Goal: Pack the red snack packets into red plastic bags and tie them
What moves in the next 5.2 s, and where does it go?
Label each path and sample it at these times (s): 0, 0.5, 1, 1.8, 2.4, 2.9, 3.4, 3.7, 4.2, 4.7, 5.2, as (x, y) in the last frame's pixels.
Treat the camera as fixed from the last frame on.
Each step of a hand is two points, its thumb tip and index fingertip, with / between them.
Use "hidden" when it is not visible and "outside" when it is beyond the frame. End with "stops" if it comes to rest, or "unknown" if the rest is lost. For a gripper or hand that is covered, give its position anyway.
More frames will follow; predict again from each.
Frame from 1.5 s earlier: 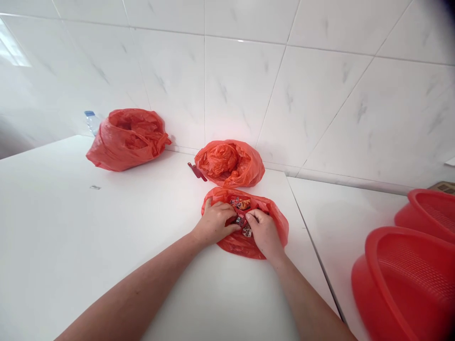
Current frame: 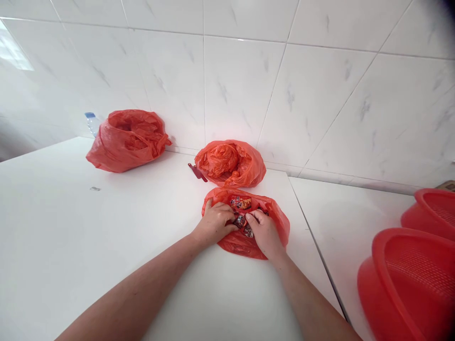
red snack packet with gold lettering: (240, 220) (239, 217) (250, 211) (247, 208) hidden hidden hidden (257, 221) stops
left hand: (237, 227)/(232, 227) (236, 224)/(228, 227) (234, 216)/(237, 215) (233, 214)/(231, 214) (235, 213)/(228, 221) (230, 215)/(232, 208) (227, 216)/(233, 201) (232, 213)/(234, 197) (239, 244)/(241, 233) (231, 251)/(226, 251) (225, 240)/(231, 229)
right hand: (248, 214)/(247, 223) (245, 215)/(243, 217) (246, 215)/(247, 215) (249, 212)/(248, 212) (254, 213)/(252, 218) (246, 222)/(247, 223) (240, 226)/(245, 230) (252, 250)/(247, 254) (261, 244)/(252, 233) (278, 231)/(287, 214) (261, 224)/(257, 205)

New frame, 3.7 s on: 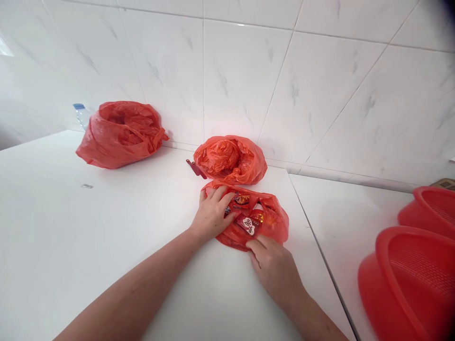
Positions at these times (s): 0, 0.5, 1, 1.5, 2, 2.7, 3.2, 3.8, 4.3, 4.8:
red plastic bag with snack packets: (246, 220) (246, 219) (252, 226) (251, 225) (250, 226) stops
red snack packet with gold lettering: (257, 219) (257, 219) (257, 219) (260, 218) (265, 214) (252, 211) (249, 216) (241, 220) (252, 217) (248, 220)
left hand: (233, 211)/(235, 195) (242, 244)/(243, 233) (234, 252)/(228, 251) (227, 239)/(233, 228) (226, 231)/(236, 217) (241, 201)/(240, 205) (244, 208)/(244, 207) (244, 204)/(242, 205) (244, 205)/(240, 212) (239, 200)/(241, 203)
right hand: (254, 249)/(250, 253) (263, 243)/(254, 232) (281, 230)/(290, 212) (263, 222)/(259, 203) (267, 210)/(262, 198) (257, 205)/(252, 201) (256, 206)/(252, 205) (243, 213)/(240, 206) (265, 202)/(264, 215) (265, 203)/(267, 218)

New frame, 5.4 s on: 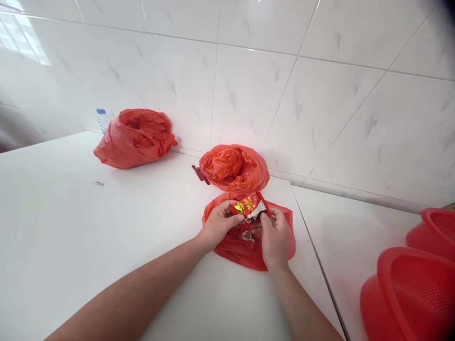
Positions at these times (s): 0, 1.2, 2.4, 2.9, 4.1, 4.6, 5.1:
red snack packet with gold lettering: (249, 208) (240, 207) (224, 199) (225, 198) (239, 210) (244, 204) (246, 210)
left hand: (246, 216)/(244, 208) (235, 205)/(235, 200) (221, 200)/(222, 197) (222, 200)/(224, 195) (249, 223)/(248, 208) (247, 222)/(246, 205) (246, 217)/(247, 210)
right hand: (263, 212)/(264, 213) (263, 213)/(258, 212) (246, 224)/(251, 206) (250, 231)/(249, 208) (266, 213)/(260, 215) (260, 218)/(253, 212) (263, 218)/(254, 215)

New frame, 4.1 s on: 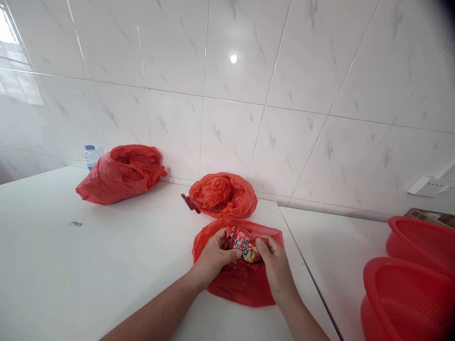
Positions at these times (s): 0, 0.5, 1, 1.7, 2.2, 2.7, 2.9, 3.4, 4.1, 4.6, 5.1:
left hand: (243, 251)/(241, 235) (241, 250)/(238, 232) (239, 245)/(240, 237) (234, 238)/(238, 236) (242, 254)/(241, 240) (242, 252)/(240, 240) (241, 252)/(240, 241) (241, 250)/(240, 240) (236, 254)/(241, 238) stops
right hand: (258, 238)/(253, 241) (253, 244)/(246, 239) (256, 244)/(248, 242) (250, 250)/(245, 241) (253, 250)/(248, 250) (254, 250)/(247, 251) (255, 250)/(247, 249) (255, 249)/(247, 249) (255, 248)/(248, 253) stops

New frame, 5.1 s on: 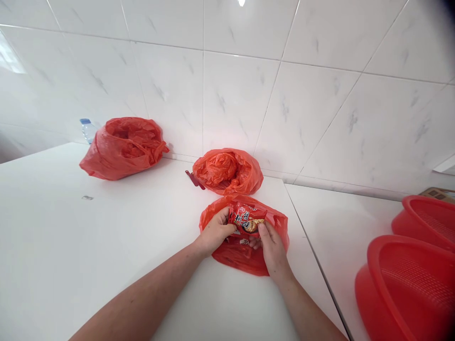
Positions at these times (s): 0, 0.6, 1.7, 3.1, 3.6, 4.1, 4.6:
red snack packet with gold lettering: (232, 213) (231, 212) (231, 212) (241, 209) (243, 211) (241, 211) (237, 216)
left hand: (239, 230)/(246, 212) (238, 228)/(243, 213) (240, 225)/(242, 212) (242, 224)/(241, 212) (243, 225)/(244, 212) (242, 222)/(243, 213) (240, 219)/(241, 211)
right hand: (261, 223)/(252, 228) (255, 228)/(252, 225) (258, 224)/(254, 232) (252, 228)/(253, 230) (249, 229)/(248, 225) (255, 225)/(251, 223) (264, 221)/(260, 222)

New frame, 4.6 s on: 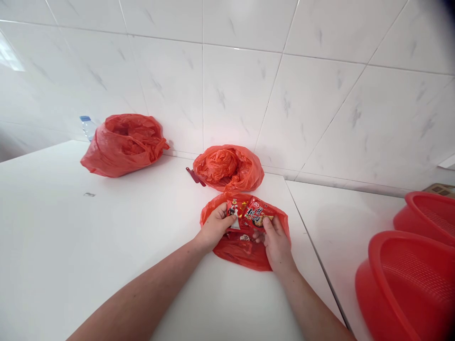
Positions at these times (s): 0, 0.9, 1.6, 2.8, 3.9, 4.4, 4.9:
red snack packet with food picture: (257, 213) (257, 213) (266, 212) (257, 214) hidden hidden hidden
right hand: (265, 217)/(261, 218) (265, 218)/(260, 218) (271, 216)/(268, 215) (257, 222)/(262, 212) (246, 231)/(246, 227) (244, 235)/(248, 237) (246, 234)/(248, 234)

